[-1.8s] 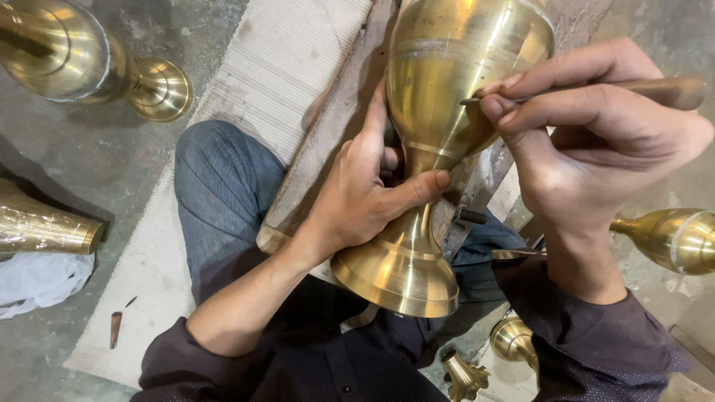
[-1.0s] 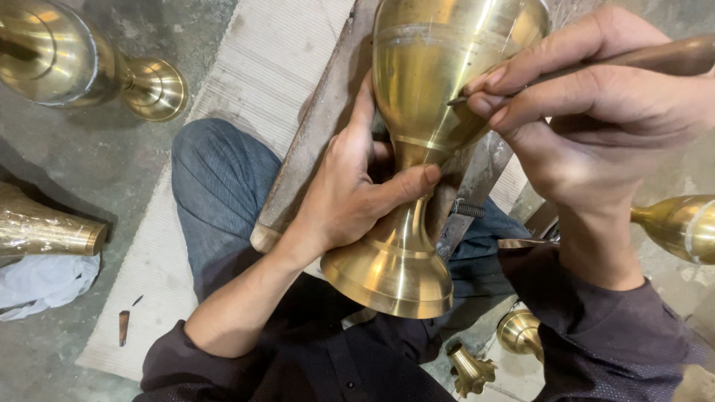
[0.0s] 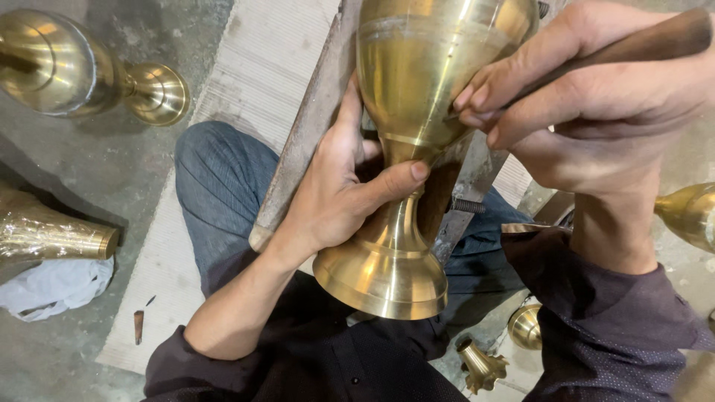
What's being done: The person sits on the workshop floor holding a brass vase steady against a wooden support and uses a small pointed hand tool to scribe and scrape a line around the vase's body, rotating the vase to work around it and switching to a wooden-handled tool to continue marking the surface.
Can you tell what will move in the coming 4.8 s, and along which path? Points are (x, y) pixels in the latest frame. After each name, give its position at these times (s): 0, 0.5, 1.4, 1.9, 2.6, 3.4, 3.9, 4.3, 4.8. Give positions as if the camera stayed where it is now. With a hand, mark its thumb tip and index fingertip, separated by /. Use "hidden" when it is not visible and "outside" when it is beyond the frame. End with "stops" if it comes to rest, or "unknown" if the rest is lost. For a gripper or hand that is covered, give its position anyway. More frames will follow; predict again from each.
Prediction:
wooden-handled scribing tool: (581, 69) (582, 67) (532, 138) (531, 139) (525, 148) (518, 156) (510, 164) (616, 156) (579, 86)
left hand: (425, 169)/(369, 58) (424, 169)/(373, 61) (410, 159)/(347, 46) (409, 162)/(342, 56) (408, 162)/(342, 58) (414, 161)/(345, 53) (414, 159)/(346, 52) (425, 183)/(334, 32) (412, 159)/(344, 41)
right hand: (489, 109)/(493, 125) (481, 121)/(494, 136) (491, 108)/(496, 133) (488, 109)/(496, 141) (481, 118)/(486, 149) (467, 124)/(474, 158) (450, 127)/(458, 156) (570, 147)/(587, 171) (512, 85)/(521, 108)

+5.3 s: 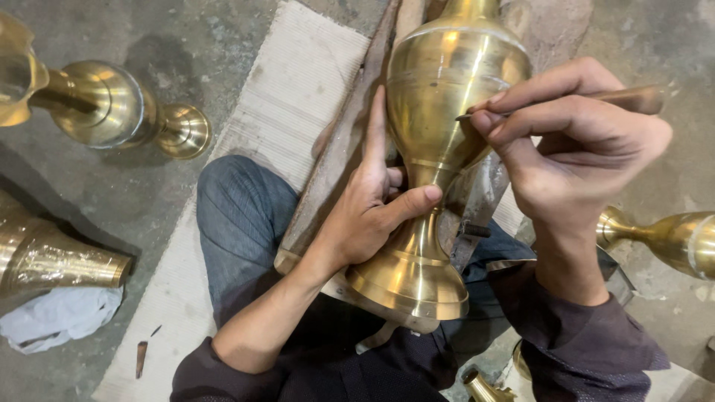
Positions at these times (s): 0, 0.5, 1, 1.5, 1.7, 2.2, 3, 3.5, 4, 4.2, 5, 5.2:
wooden-handled scribing tool: (561, 106) (563, 99) (561, 98) (555, 100) (558, 99) (558, 102) (561, 116) (591, 150) (538, 160) (539, 159) (538, 165) (535, 166)
left hand: (434, 188)/(374, 89) (438, 191)/(373, 87) (426, 197)/(370, 101) (427, 194)/(368, 101) (427, 195)/(368, 100) (428, 193)/(369, 95) (425, 195)/(367, 101) (439, 214)/(368, 86) (436, 205)/(371, 93) stops
right hand: (481, 106)/(496, 133) (493, 111)/(501, 128) (492, 112)/(493, 137) (495, 120)/(492, 145) (506, 134)/(498, 151) (496, 130)/(489, 153) (499, 141)/(496, 167) (559, 142)/(578, 159) (502, 136)/(508, 165) (498, 130)/(504, 161) (496, 138)/(503, 167) (495, 142)/(496, 172)

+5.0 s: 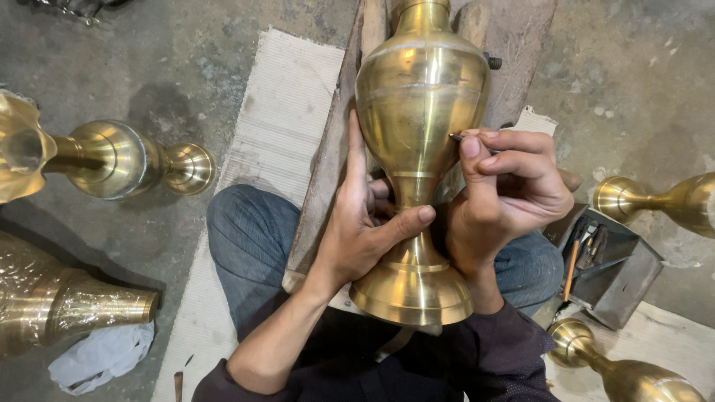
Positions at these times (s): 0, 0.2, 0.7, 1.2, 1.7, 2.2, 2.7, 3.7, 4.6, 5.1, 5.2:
wooden-handled scribing tool: (516, 159) (514, 160) (513, 165) (508, 172) (499, 177) (587, 155) (560, 112) (522, 97) stops
left hand: (427, 212)/(350, 113) (427, 211)/(351, 114) (425, 211)/(352, 114) (429, 210)/(352, 111) (428, 209)/(352, 109) (422, 208)/(362, 101) (423, 216)/(358, 112) (429, 217)/(360, 113) (431, 220)/(359, 115) stops
right hand: (472, 138)/(483, 165) (472, 142)/(477, 171) (472, 144)/(480, 172) (457, 149)/(469, 179) (442, 156)/(454, 181) (549, 151)/(568, 168) (500, 115)/(525, 131) (444, 110)/(464, 133) (466, 117)/(467, 132) (470, 116)/(467, 131) (470, 125)/(467, 141)

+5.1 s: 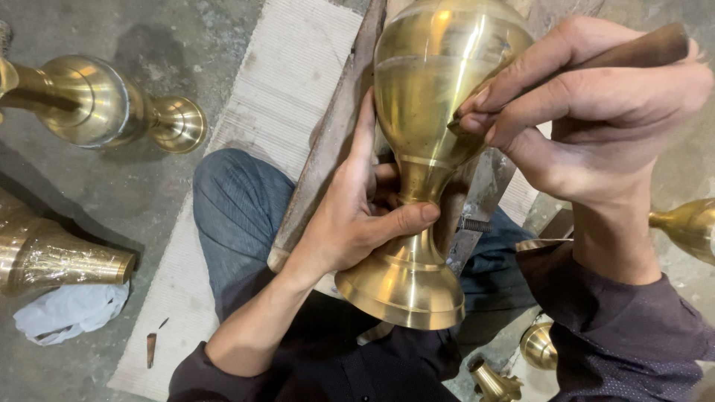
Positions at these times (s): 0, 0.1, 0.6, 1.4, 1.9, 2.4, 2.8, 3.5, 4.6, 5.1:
wooden-handled scribing tool: (570, 78) (571, 80) (577, 86) (605, 123) (547, 153) (545, 156) (541, 158) (530, 169) (528, 177) (520, 182)
left hand: (436, 214)/(368, 88) (434, 213)/(368, 87) (433, 210)/(370, 86) (425, 206)/(359, 81) (420, 207)/(366, 93) (420, 208)/(364, 95) (423, 206)/(366, 91) (424, 206)/(368, 94) (427, 207)/(369, 93) (435, 211)/(367, 86)
right hand: (503, 99)/(497, 117) (501, 110)/(494, 128) (495, 132)/(504, 148) (563, 120)/(591, 136) (510, 127)/(520, 161) (502, 126)/(509, 165) (500, 127)/(509, 162) (488, 138)/(493, 172) (476, 145)/(484, 179) (461, 151)/(470, 180)

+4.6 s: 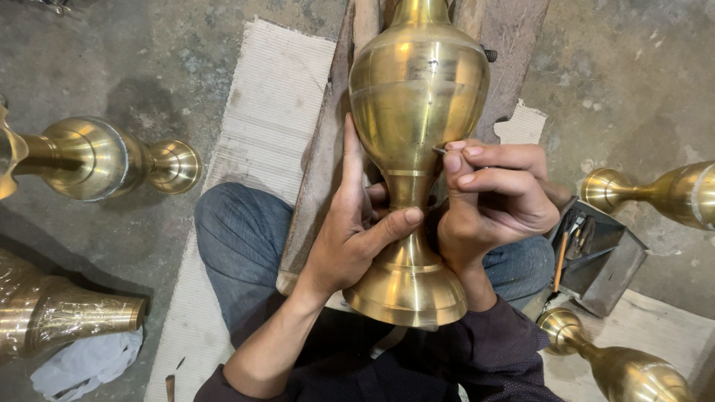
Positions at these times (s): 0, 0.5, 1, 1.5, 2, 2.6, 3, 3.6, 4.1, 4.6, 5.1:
wooden-handled scribing tool: (503, 172) (497, 178) (575, 154) (523, 107) (526, 107) (524, 104) (523, 100) (522, 103) (522, 108) (524, 114) (543, 135)
left hand: (416, 213)/(350, 116) (425, 215)/(347, 110) (418, 210)/(355, 106) (420, 212)/(348, 106) (426, 215)/(346, 109) (420, 217)/(343, 114) (417, 214)/(342, 114) (415, 213)/(345, 111) (414, 216)/(346, 114) (413, 215)/(348, 113) (415, 217)/(330, 106)
right hand: (453, 150)/(464, 180) (440, 157)/(452, 182) (531, 150)/(556, 171) (461, 113)/(477, 130) (450, 110)/(468, 130) (458, 115)/(469, 138) (465, 121)/(462, 140) (459, 124)/(456, 144) (458, 129)/(460, 153) (458, 133)/(467, 163) (514, 129)/(535, 147)

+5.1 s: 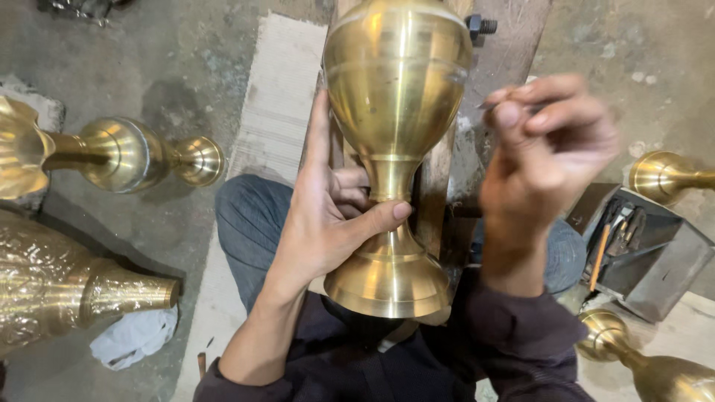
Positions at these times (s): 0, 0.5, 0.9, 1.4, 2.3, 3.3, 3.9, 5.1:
wooden-handled scribing tool: (544, 108) (506, 127) (506, 128) (505, 130) (501, 142) (494, 154) (488, 159) (574, 131)
left hand: (403, 203)/(315, 90) (401, 202)/(330, 100) (402, 203)/(331, 98) (403, 200)/(330, 99) (405, 202)/(332, 102) (407, 203)/(337, 101) (408, 203)/(336, 100) (410, 204)/(338, 94)
right hand: (511, 104)/(536, 123) (464, 111)/(480, 142) (460, 110)/(472, 147) (460, 111)/(478, 139) (456, 124)/(474, 153) (443, 135)/(458, 167) (428, 141)/(444, 167) (515, 130)/(540, 155)

